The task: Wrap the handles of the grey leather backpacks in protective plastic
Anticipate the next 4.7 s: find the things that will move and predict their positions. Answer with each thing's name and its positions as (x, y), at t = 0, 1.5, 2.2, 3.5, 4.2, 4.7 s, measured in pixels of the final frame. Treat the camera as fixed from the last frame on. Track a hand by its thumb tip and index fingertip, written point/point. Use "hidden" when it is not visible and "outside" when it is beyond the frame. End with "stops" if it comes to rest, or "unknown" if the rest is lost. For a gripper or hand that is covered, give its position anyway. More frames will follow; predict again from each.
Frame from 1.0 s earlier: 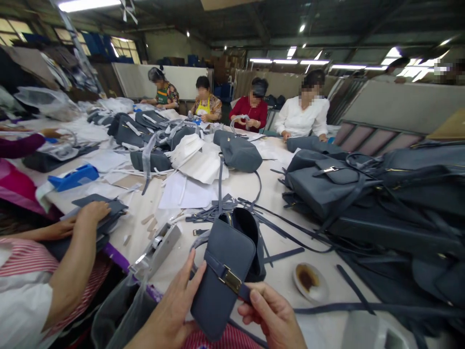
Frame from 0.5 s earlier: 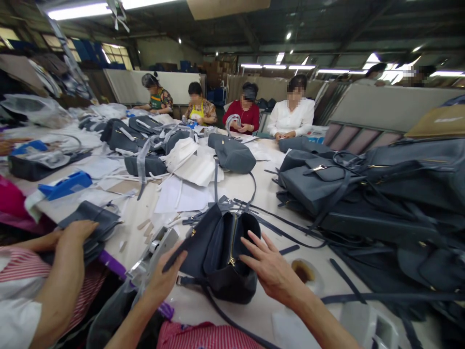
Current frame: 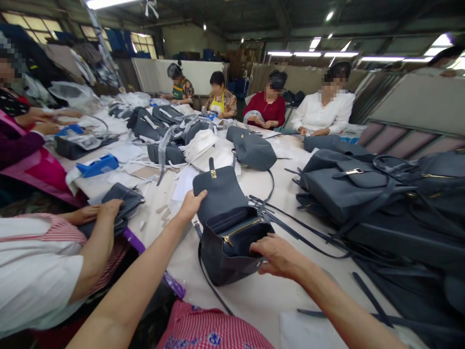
grey leather backpack: (229, 238) (232, 246) (234, 248) (236, 250) stops
left hand: (208, 190)/(207, 189) (241, 269)/(242, 277) (202, 260)/(213, 256) (267, 257)/(271, 259) (277, 262)/(277, 278) (273, 264)/(277, 278)
right hand: (261, 269)/(256, 260) (251, 262)/(258, 259) (248, 265)/(240, 270) (283, 255)/(275, 255) (287, 267)/(284, 270) (298, 266)/(285, 279)

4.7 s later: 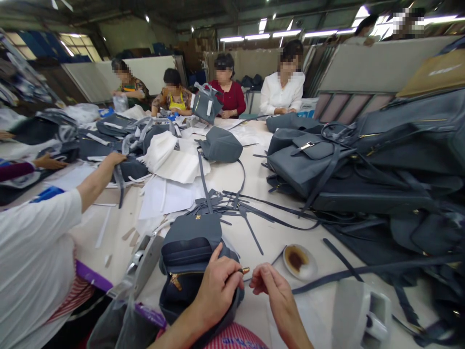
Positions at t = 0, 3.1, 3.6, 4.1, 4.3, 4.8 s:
grey leather backpack: (196, 273) (193, 249) (192, 268) (188, 284) (187, 297) (193, 293)
left hand: (237, 272)/(242, 287) (188, 219)/(192, 227) (188, 242)/(191, 243) (181, 288)/(194, 275) (177, 287)/(179, 278) (193, 308)/(191, 292)

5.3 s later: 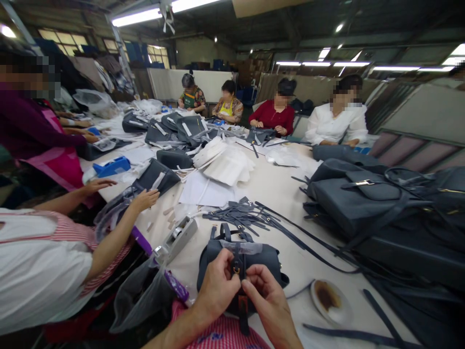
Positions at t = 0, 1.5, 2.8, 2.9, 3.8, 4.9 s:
grey leather backpack: (240, 273) (239, 272) (240, 273) (240, 273) (247, 275) (244, 264)
left hand: (236, 277)/(234, 270) (243, 281)/(239, 280) (237, 278)/(240, 289) (236, 278)/(240, 289) (240, 262)/(238, 263) (246, 269)/(242, 272)
right hand: (245, 278)/(248, 276) (240, 281)/(239, 283) (246, 279)/(244, 276) (245, 281)/(244, 277) (238, 321)/(236, 326) (316, 300)/(320, 292)

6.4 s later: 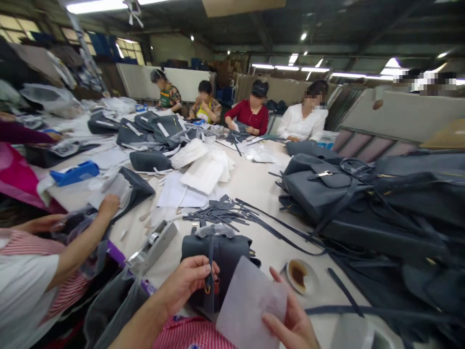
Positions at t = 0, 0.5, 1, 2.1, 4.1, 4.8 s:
grey leather backpack: (218, 269) (215, 265) (211, 265) (207, 268) (205, 279) (203, 276)
translucent plastic wrapping sheet: (251, 305) (201, 297) (195, 299) (192, 296) (188, 299) (176, 279)
left hand: (215, 267)/(217, 271) (205, 279)/(199, 283) (204, 280)/(201, 285) (200, 298)/(202, 287) (212, 269)/(212, 269) (197, 261)/(202, 266)
right hand: (266, 310)/(272, 272) (224, 289)/(233, 255) (210, 262)/(211, 255) (202, 253)/(206, 245) (232, 277)/(228, 258) (202, 261)/(205, 262)

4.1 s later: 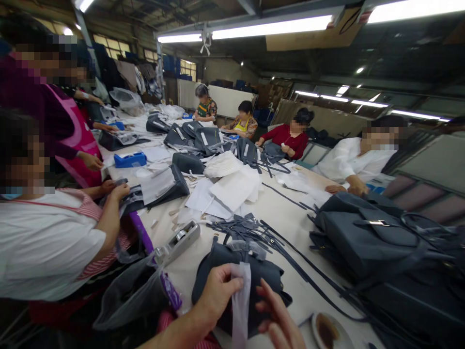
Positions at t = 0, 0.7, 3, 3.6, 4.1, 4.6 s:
grey leather backpack: (238, 291) (238, 287) (246, 283) stops
translucent plastic wrapping sheet: (240, 302) (235, 281) (231, 266) (237, 273) (228, 285) (221, 304)
left hand: (247, 283)/(245, 283) (234, 270)/(238, 276) (236, 266)/(237, 270) (231, 275)/(241, 273) (232, 276)/(227, 274) (233, 285)/(223, 279)
right hand: (269, 299)/(261, 278) (240, 271)/(239, 274) (263, 304)/(257, 320) (237, 272)/(238, 290) (234, 274)/(229, 274) (238, 283)/(235, 277)

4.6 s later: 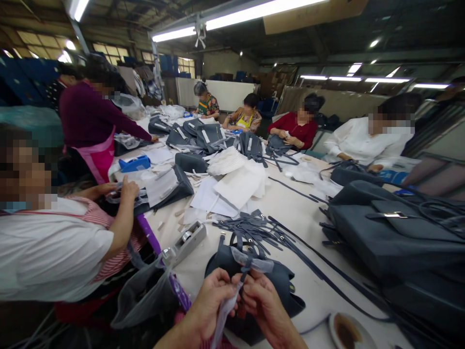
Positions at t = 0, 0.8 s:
left hand: (238, 290)/(228, 283) (245, 298)/(242, 292)
right hand: (242, 288)/(240, 281) (244, 292)/(241, 269)

